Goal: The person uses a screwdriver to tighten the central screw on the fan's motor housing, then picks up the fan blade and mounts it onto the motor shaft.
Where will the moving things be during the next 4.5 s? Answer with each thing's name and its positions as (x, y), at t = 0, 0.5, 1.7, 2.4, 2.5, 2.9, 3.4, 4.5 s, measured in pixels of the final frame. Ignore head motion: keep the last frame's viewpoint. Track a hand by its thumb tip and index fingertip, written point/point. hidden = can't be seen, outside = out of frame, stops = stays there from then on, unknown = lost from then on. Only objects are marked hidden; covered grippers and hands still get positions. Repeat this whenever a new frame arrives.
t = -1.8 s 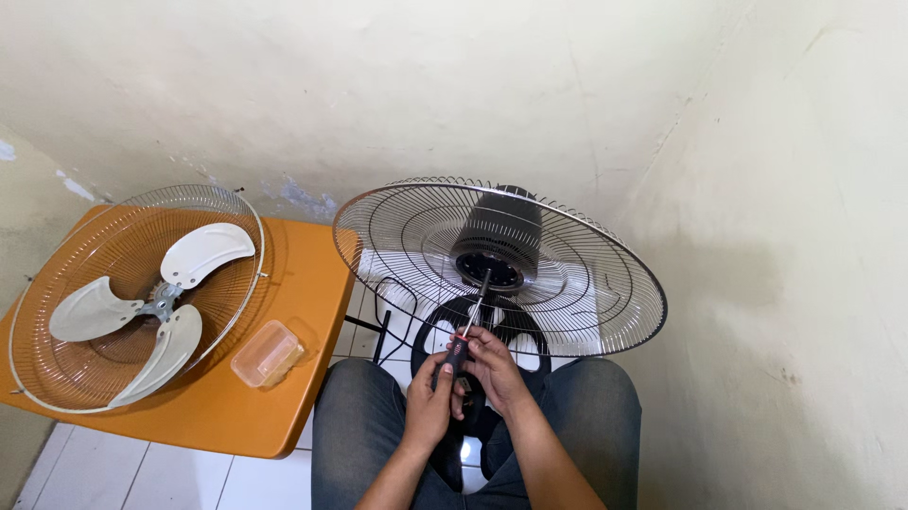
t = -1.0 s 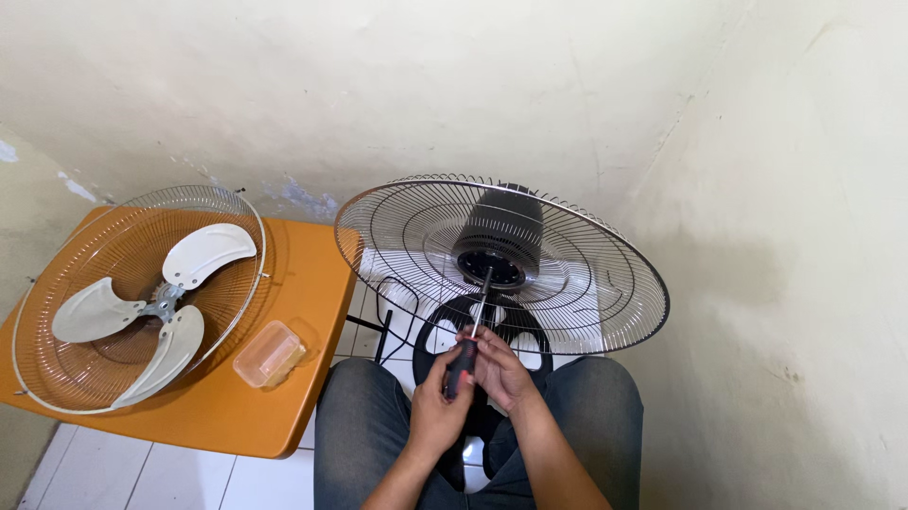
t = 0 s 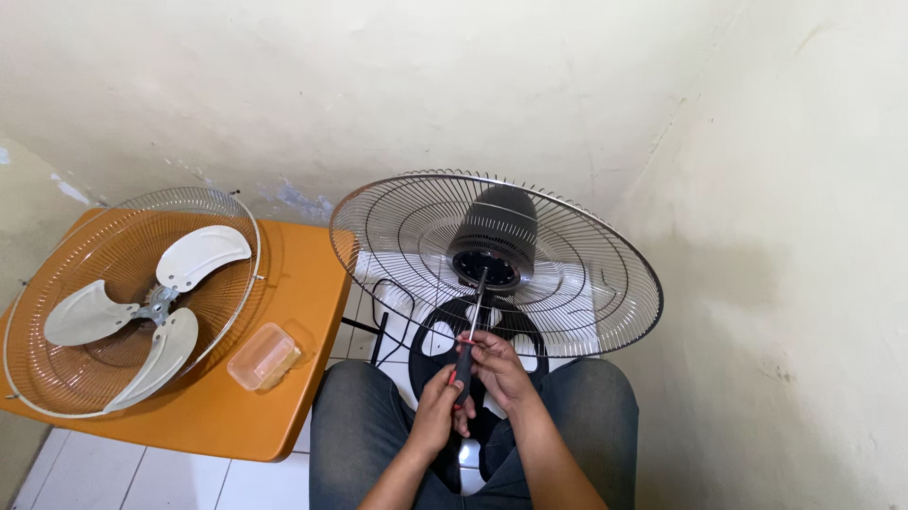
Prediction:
screwdriver with black and red handle: (465, 353) (469, 352) (466, 351) (409, 368) (377, 382) (289, 426) (281, 410) (287, 393)
left hand: (458, 380)/(471, 371) (456, 378)/(469, 365) (476, 377)/(470, 361) (401, 385)/(404, 379) (371, 396)/(371, 384) (267, 448)/(263, 427) (261, 432)/(257, 411) (263, 426)/(251, 408)
right hand: (473, 347)/(464, 334) (477, 348)/(467, 335) (476, 347)/(470, 334) (446, 369)/(439, 356) (430, 383)/(424, 368) (354, 411)/(346, 388) (326, 399)/(325, 378) (332, 362)/(333, 348)

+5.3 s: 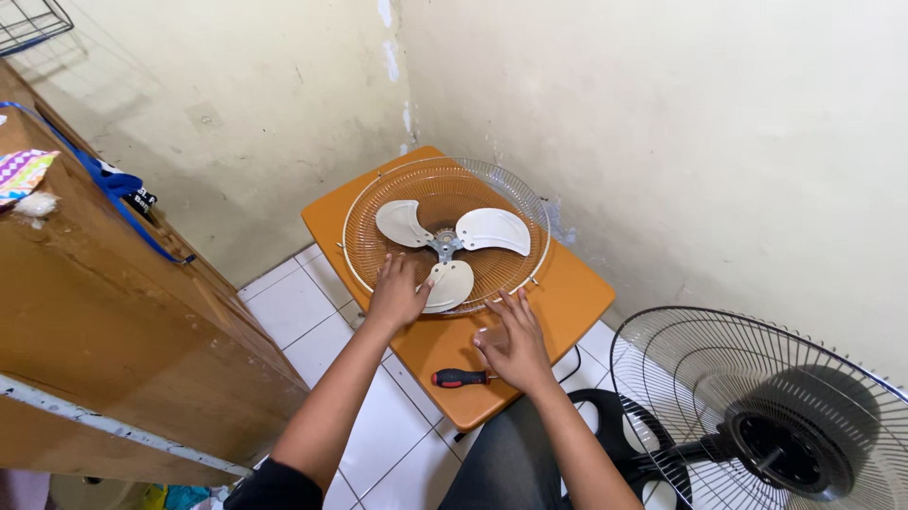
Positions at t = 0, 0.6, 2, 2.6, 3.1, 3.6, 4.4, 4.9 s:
three-winged metal fan blade: (445, 245) (445, 246) (464, 214) (641, 336) (784, 493) (785, 476) (789, 470) (797, 472)
left hand: (431, 281)/(410, 260) (436, 276)/(417, 266) (470, 274)/(449, 262) (631, 386)/(598, 343) (711, 498)/(686, 442) (749, 477)/(780, 447) (764, 471)/(797, 463) (771, 474)/(776, 465)
right hand: (476, 340)/(487, 301) (447, 335)/(461, 295) (494, 320)/(525, 276) (710, 417)/(807, 372) outside/(824, 503) (761, 485)/(779, 490) (765, 477)/(786, 454) (775, 486)/(784, 465)

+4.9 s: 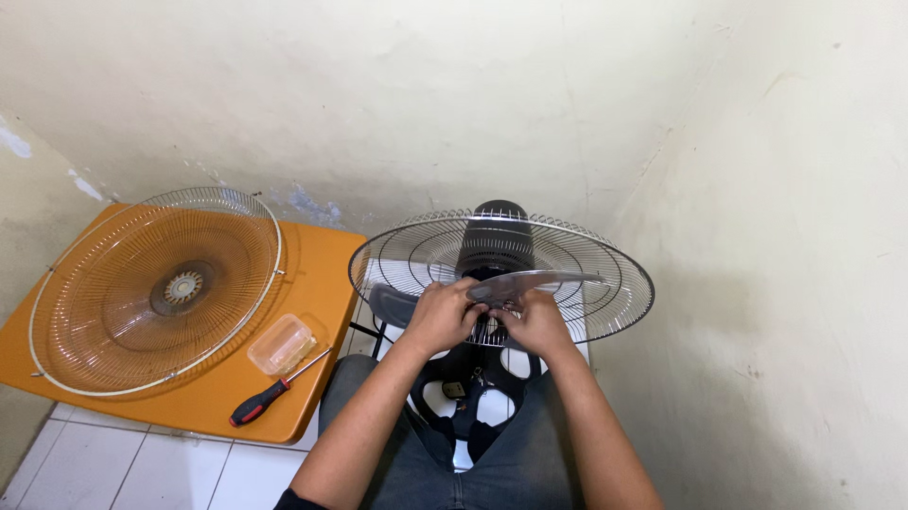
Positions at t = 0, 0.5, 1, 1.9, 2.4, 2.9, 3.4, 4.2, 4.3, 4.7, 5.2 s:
right hand: (495, 314)/(495, 296) (490, 310)/(511, 302) (492, 308)/(496, 298) (521, 329)/(533, 331) (493, 436)/(503, 432) (499, 351)/(502, 343) (501, 344)/(507, 333) (501, 337)/(509, 321) (500, 338)/(508, 321) (502, 334)/(513, 317) (503, 332)/(525, 302)

